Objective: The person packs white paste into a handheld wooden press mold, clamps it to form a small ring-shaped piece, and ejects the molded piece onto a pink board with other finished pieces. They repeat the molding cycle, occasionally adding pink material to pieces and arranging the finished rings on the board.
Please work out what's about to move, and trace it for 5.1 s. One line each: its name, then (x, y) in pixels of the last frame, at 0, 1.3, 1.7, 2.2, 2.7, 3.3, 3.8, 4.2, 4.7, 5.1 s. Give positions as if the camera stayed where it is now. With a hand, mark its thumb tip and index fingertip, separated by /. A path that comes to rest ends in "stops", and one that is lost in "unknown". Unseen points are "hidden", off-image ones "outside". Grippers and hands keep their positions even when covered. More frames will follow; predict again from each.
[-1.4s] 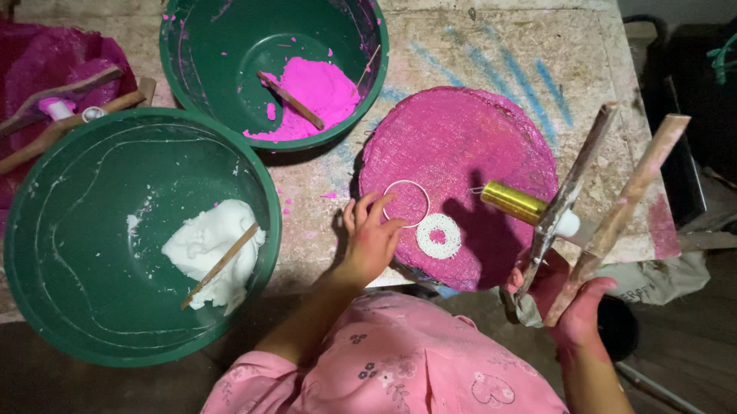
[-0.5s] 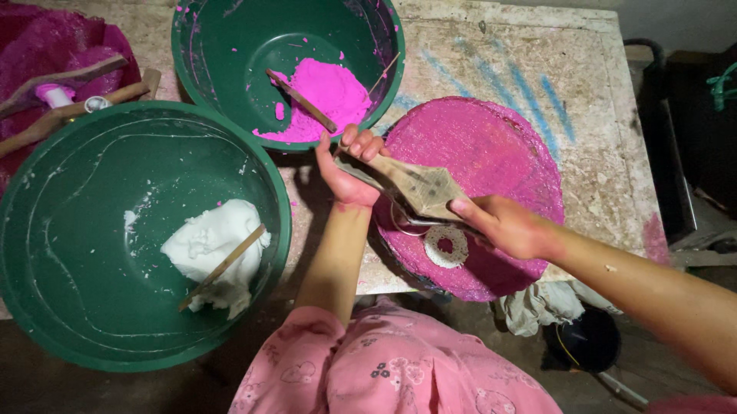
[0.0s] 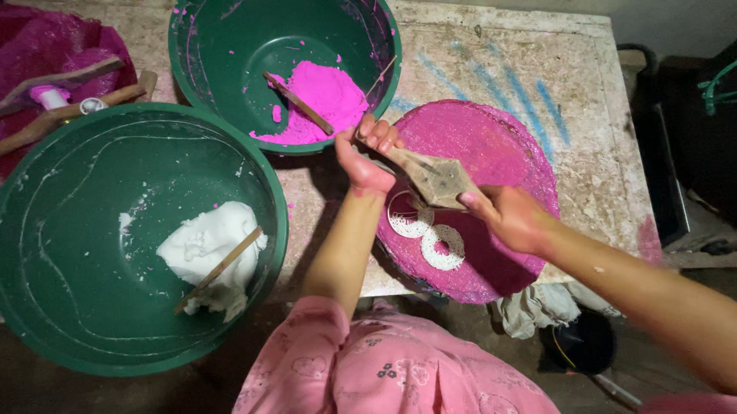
wooden press half with brass barrel: (424, 198) (533, 196) (561, 189) (316, 183) (285, 299) (80, 281) (205, 244) (163, 266) (139, 294) (162, 284)
wooden press half with white plunger: (441, 181) (564, 191) (566, 219) (354, 157) (319, 299) (316, 256) (204, 184) (125, 197) (82, 228) (109, 224)
thin white guide ring: (410, 213) (404, 208) (427, 156) (419, 154) stops
wooden spatula with white paste: (219, 269) (219, 269) (219, 269) (219, 269) (219, 269) (219, 269) (219, 269) (219, 269) (247, 248) (265, 245)
left hand: (352, 124)/(363, 136) (403, 237)/(396, 165) (441, 164)/(442, 108) (317, 224)/(295, 155) (277, 324)/(294, 275) (124, 291)/(144, 258) (237, 253)/(247, 248) (188, 252)/(142, 243) (157, 269)/(84, 273) (171, 260)/(106, 253)
right hand: (465, 196)/(474, 205) (580, 242)/(509, 235) (586, 221)/(514, 247) (401, 181)/(370, 186) (328, 299)/(333, 269) (345, 232)/(336, 202) (240, 225)/(189, 192) (217, 227)/(165, 235) (269, 236)/(247, 228) (250, 223)/(243, 216)

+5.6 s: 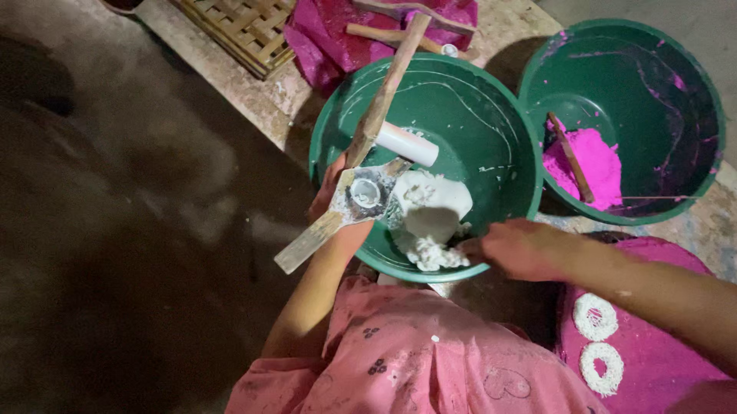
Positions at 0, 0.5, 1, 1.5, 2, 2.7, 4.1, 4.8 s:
wooden press half with brass barrel: (362, 195) (406, 204) (402, 197) (395, 184) (386, 166) (393, 155) (447, 276) (413, 220)
wooden press half with white plunger: (371, 129) (458, 160) (468, 150) (443, 136) (427, 114) (425, 75) (524, 330) (474, 250)
wooden spatula with white paste: (455, 248) (447, 206) (474, 207) (483, 206) (472, 184) (443, 180) (452, 219) (452, 219)
left hand: (381, 186)/(351, 153) (429, 221)/(419, 173) (418, 206)/(414, 160) (413, 190)/(403, 141) (420, 174)/(408, 138) (412, 156)/(404, 119) (453, 280)/(464, 251) (413, 258)/(428, 143)
right hand: (488, 260)/(454, 251) (477, 226)/(471, 215) (543, 225)/(518, 208) (547, 244)/(524, 209) (517, 219)/(497, 195) (452, 205)/(450, 178) (522, 330)/(569, 309) (491, 323)/(480, 249)

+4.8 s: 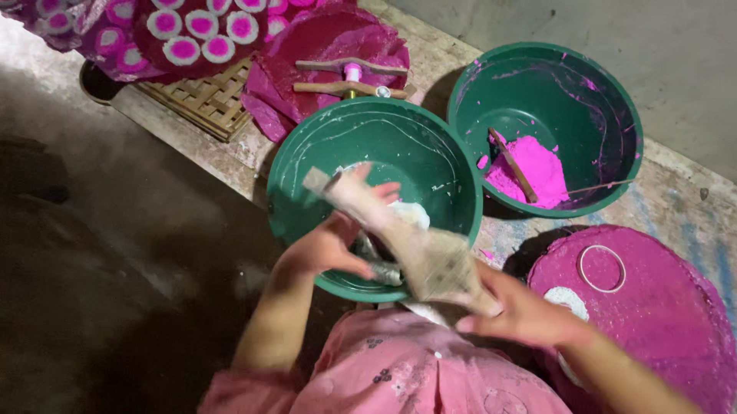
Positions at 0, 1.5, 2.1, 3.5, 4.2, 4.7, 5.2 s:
wooden press half with brass barrel: (371, 244) (483, 182) outside (590, 356) (559, 329) (541, 299) (665, 385)
wooden press half with white plunger: (435, 262) (574, 199) outside (658, 371) (600, 328) (582, 305) outside
thin white guide ring: (602, 269) (602, 269) (602, 269) (602, 269) (602, 269) (602, 269) (540, 314)
round pink mesh tray: (631, 322) (631, 322) (623, 339) (630, 317) stops
left hand: (372, 278)/(369, 173) (392, 218)/(390, 196) (538, 249)/(545, 239) (576, 255)/(610, 248) (525, 229)/(536, 231) (521, 200)/(532, 211) (556, 310)/(569, 269)
right hand: (460, 330)/(443, 261) (553, 307)/(506, 229) outside outside (627, 363)/(601, 409) (599, 344)/(582, 370) outside

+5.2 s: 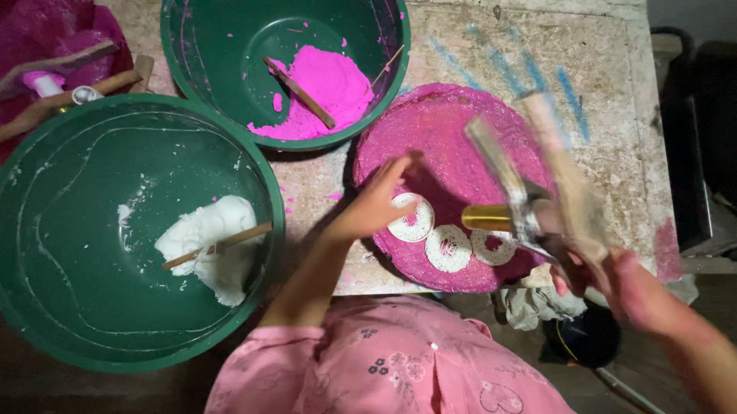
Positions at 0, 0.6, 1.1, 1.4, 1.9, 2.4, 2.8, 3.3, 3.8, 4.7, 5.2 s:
wooden press half with brass barrel: (521, 216) (597, 245) (574, 233) (551, 226) (439, 225) (409, 215) (404, 190) (452, 200) (583, 227) (346, 329) (80, 329)
wooden press half with white plunger: (578, 209) (653, 269) (630, 258) (609, 243) (467, 196) (428, 190) (429, 173) (486, 190) (621, 235) (388, 321) (326, 274)
thin white guide ring: (409, 216) (408, 143) (392, 177) (401, 206) (405, 214) (405, 214) (405, 214) (405, 214) (409, 186) (406, 156) (406, 156)
left hand: (421, 203)/(418, 155) (382, 158)/(377, 110) (384, 210)/(391, 193) (396, 240)/(402, 231) (350, 125)/(384, 131) (317, 140)/(341, 148) (325, 116)/(345, 128) (374, 144)/(405, 136) (403, 214)/(397, 142) (335, 321)/(353, 301) (156, 340)/(177, 298)
right hand: (633, 248)/(551, 261) (657, 322)/(547, 278) (638, 304)/(537, 265) (620, 294)/(527, 250) (500, 209)/(483, 247) (457, 203)/(472, 235) (455, 190)/(472, 201) (528, 206)/(527, 240) (623, 277)/(545, 270) (410, 331)/(409, 292) (355, 263)/(345, 228)

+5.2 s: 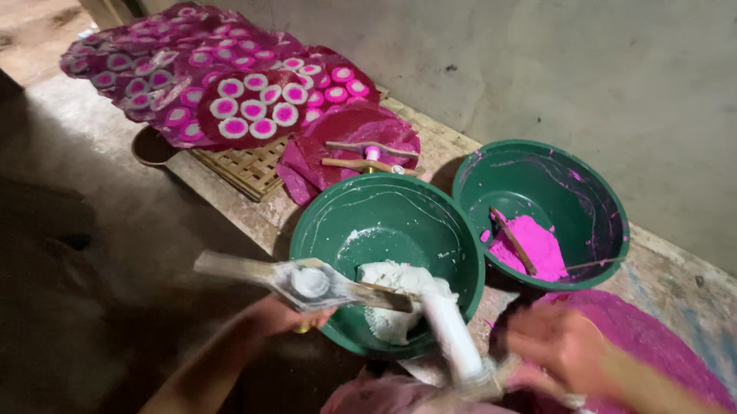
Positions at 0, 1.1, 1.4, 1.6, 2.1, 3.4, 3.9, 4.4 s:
wooden press half with brass barrel: (309, 284) (353, 319) (349, 297) (329, 289) (331, 285) (344, 264) (326, 232) (417, 308)
wooden press half with white plunger: (479, 377) (381, 252) (369, 233) (336, 230) (337, 228) (368, 223) (336, 191) (510, 270)
wooden spatula with white paste: (415, 296) (415, 296) (404, 294) (399, 293) (422, 291) (397, 268) (378, 295) hidden
left hand: (335, 327)/(364, 310) (362, 282)/(346, 254) (358, 278)/(339, 246) (348, 271)/(326, 243) (348, 277)/(322, 245) (366, 270)/(358, 247) (342, 238)/(327, 213) (433, 343)/(453, 304)
right hand: (513, 385)/(519, 351) (455, 334)/(425, 317) (410, 314)/(377, 296) (431, 304)/(416, 286) (461, 297)/(451, 293) (451, 294)/(440, 274) (414, 323)/(396, 299) (544, 260)/(497, 211)

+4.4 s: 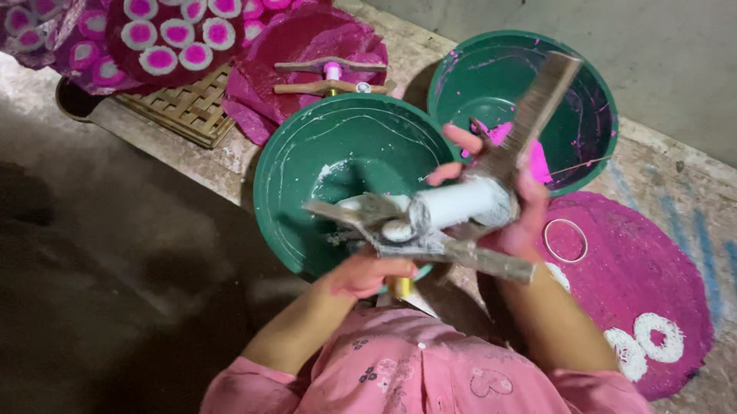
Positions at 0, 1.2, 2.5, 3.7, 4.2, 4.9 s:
wooden press half with brass barrel: (401, 239) (581, 272) (564, 334) (530, 265) (648, 328) (727, 411)
wooden press half with white plunger: (495, 190) (630, 342) (623, 337) (566, 269) (714, 352) outside
thin white guide ring: (565, 240) (565, 240) (565, 240) (565, 240) (533, 284) (539, 235)
round pink mesh tray: (610, 293) (592, 295) (596, 287) (596, 287) (596, 287) (568, 293)
left hand: (420, 271)/(437, 229) (516, 263)/(507, 215) (538, 215)/(608, 210) (506, 175)/(514, 186) (533, 289)/(558, 239) (515, 224)/(523, 189)
right hand: (533, 176)/(478, 123) (604, 410)/(600, 343) (630, 377)/(563, 376) (588, 299)/(570, 323) outside/(665, 393) outside

